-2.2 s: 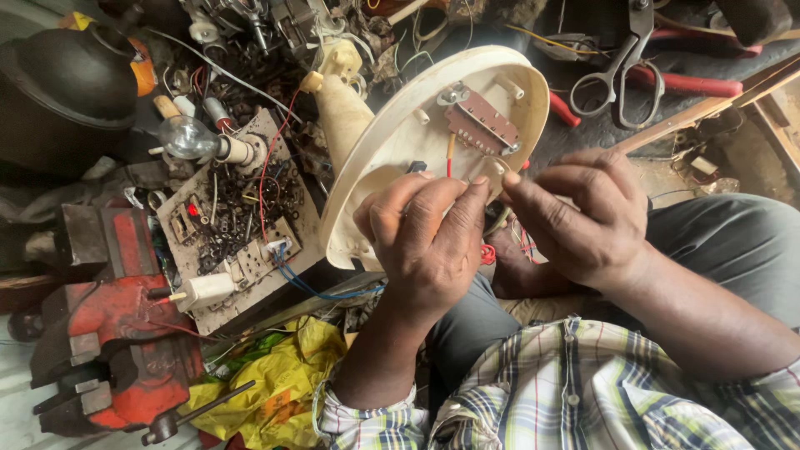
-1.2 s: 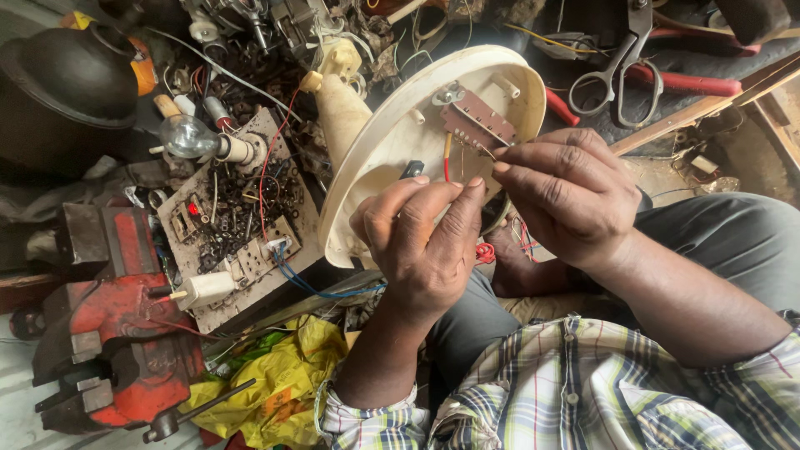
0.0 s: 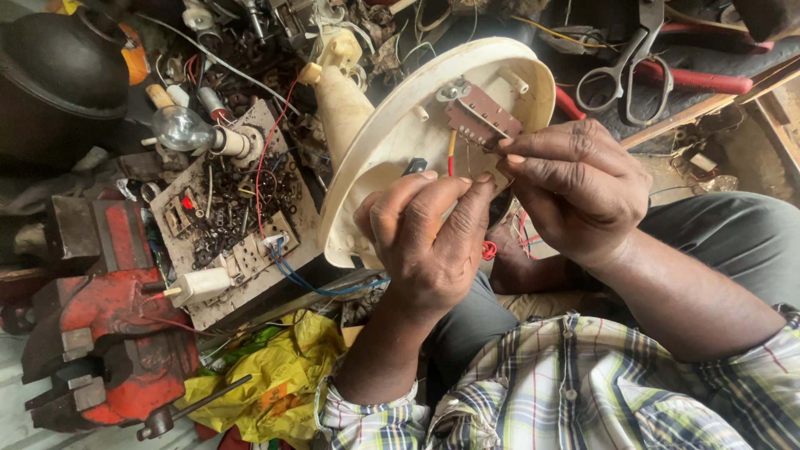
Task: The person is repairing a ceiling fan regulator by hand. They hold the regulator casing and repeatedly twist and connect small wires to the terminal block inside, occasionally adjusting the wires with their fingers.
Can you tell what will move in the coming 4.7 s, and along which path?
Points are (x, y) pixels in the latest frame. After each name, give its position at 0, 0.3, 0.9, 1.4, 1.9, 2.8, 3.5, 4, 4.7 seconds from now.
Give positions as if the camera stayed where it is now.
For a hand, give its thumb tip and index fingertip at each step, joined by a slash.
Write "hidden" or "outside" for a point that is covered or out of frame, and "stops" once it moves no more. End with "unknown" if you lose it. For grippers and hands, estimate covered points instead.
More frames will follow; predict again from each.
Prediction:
thin pale yellow wire: (491, 172) (491, 173) (491, 178) (492, 184) (489, 183) (489, 184) (489, 182) (492, 182) (474, 166)
left hand: (487, 191)/(483, 178) (486, 190)/(485, 177) (486, 191)/(484, 175) (449, 209)/(428, 195) (438, 200)/(425, 187) (436, 195)/(428, 188) stops

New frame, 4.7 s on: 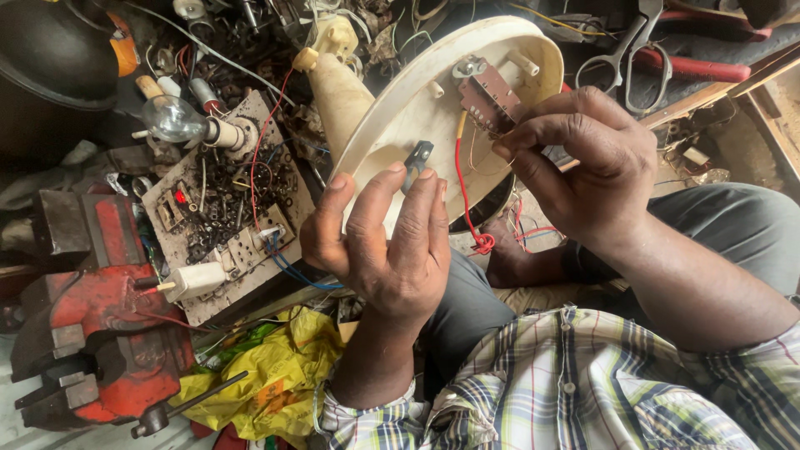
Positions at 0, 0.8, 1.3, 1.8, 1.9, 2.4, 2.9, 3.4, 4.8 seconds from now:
thin pale yellow wire: (474, 155) (471, 146) (492, 155) (483, 153) (485, 152) (461, 141) (468, 141) (486, 142) (485, 136)
left hand: (438, 184)/(430, 177) (441, 183)/(432, 173) (479, 177)/(442, 154) (458, 152)/(432, 137) (466, 143)/(422, 118) (469, 133)/(413, 92) (469, 136)/(417, 88) (468, 155)/(423, 105) (485, 232)/(415, 165)
right hand: (499, 145)/(516, 136) (498, 139)/(503, 134) (488, 132)/(501, 122) (483, 134)/(497, 132) (484, 135)/(496, 131) (482, 135)/(498, 131) (498, 146)/(514, 115) (501, 170)/(492, 153) (499, 208)/(481, 186)

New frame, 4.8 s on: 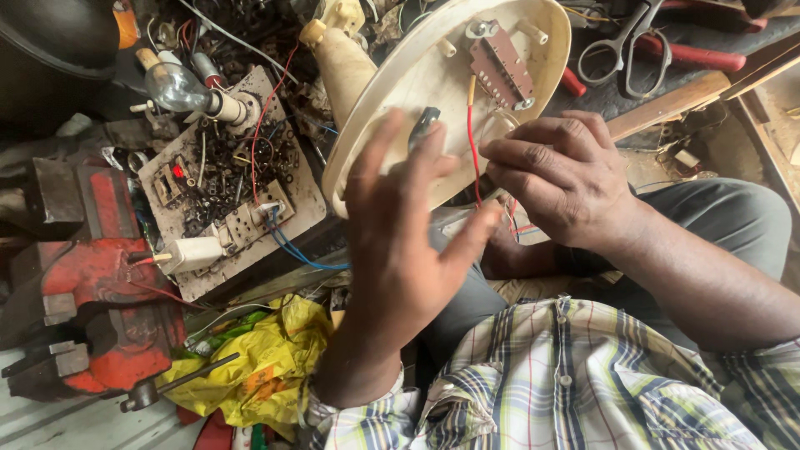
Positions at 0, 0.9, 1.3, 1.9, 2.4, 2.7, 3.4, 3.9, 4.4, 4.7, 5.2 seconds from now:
cream plastic fan casing with terminal block: (445, 98) (457, 94) (461, 93) (441, 96) stops
thin pale yellow wire: (498, 117) (501, 118) (505, 120) (520, 122) (523, 124) (523, 131) (521, 138) (528, 139) stops
left hand: (497, 208)/(434, 131) (483, 93)/outside (496, 86)/outside (508, 164)/(517, 129) (518, 180)/(538, 146) (526, 181)/(534, 160) (516, 181)/(518, 163) (534, 185)/(537, 168) (539, 191)/(539, 182) (527, 190)/(526, 180) (521, 191)/(523, 175)
right hand: (506, 191)/(491, 167) (504, 162)/(511, 163) (506, 161)/(511, 164) (528, 171)/(534, 162) (556, 165)/(553, 157) (564, 154)/(544, 165) (537, 179)/(538, 161) (562, 166)/(542, 180) (564, 173)/(562, 213) (531, 191)/(568, 173) (533, 190)/(542, 178)

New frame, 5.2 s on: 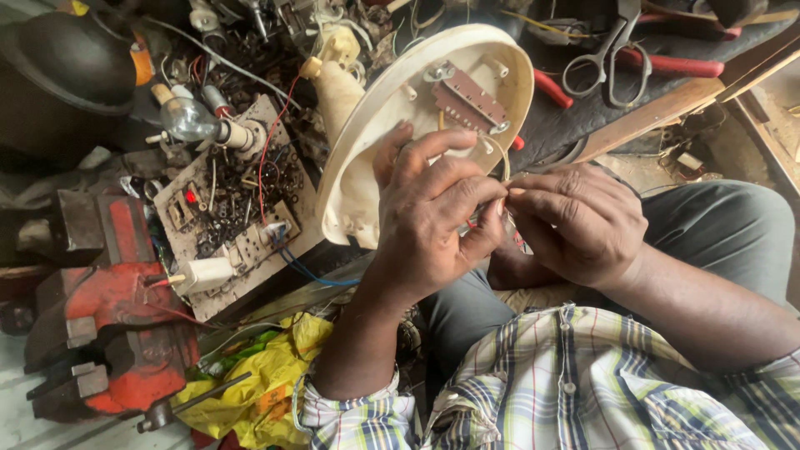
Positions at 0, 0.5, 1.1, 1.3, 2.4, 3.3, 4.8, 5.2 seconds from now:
thin pale yellow wire: (504, 156) (507, 158) (506, 161) (505, 160) (511, 158) (506, 158) (485, 161) (483, 160)
left hand: (500, 207)/(499, 192) (506, 209)/(503, 198) (499, 204)/(499, 192) (502, 205)/(500, 197) (504, 205)/(504, 196) (494, 203)/(498, 186) (487, 182)/(474, 189) (478, 169)/(470, 170)
right hand: (514, 204)/(520, 193) (535, 185)/(521, 214) (513, 204)/(520, 188) (515, 207)/(513, 198) (543, 182)/(524, 186) (527, 222)/(528, 209) (497, 186)/(491, 148) (499, 186)/(499, 161)

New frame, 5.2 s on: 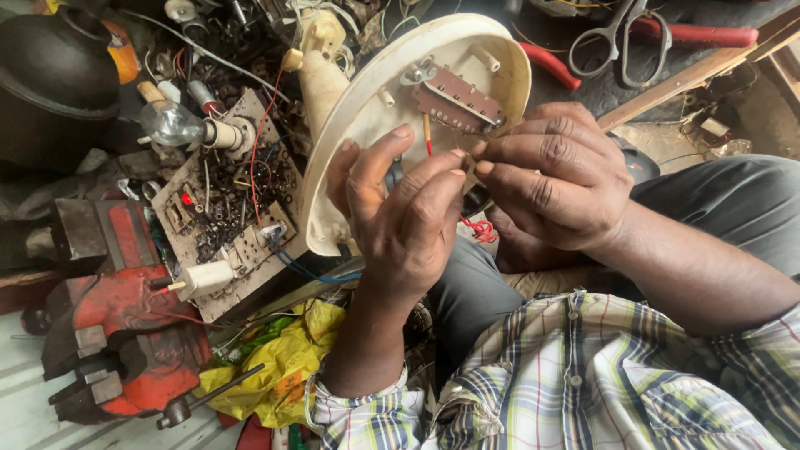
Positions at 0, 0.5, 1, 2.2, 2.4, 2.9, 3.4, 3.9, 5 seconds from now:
thin pale yellow wire: (470, 161) (476, 138) (485, 157) (489, 169) stops
right hand: (489, 186)/(487, 163) (494, 152)/(494, 147) (489, 145)/(491, 136) (484, 143)/(491, 132) (491, 144)/(496, 134) (484, 139)/(489, 129) (492, 146)/(495, 139) stops

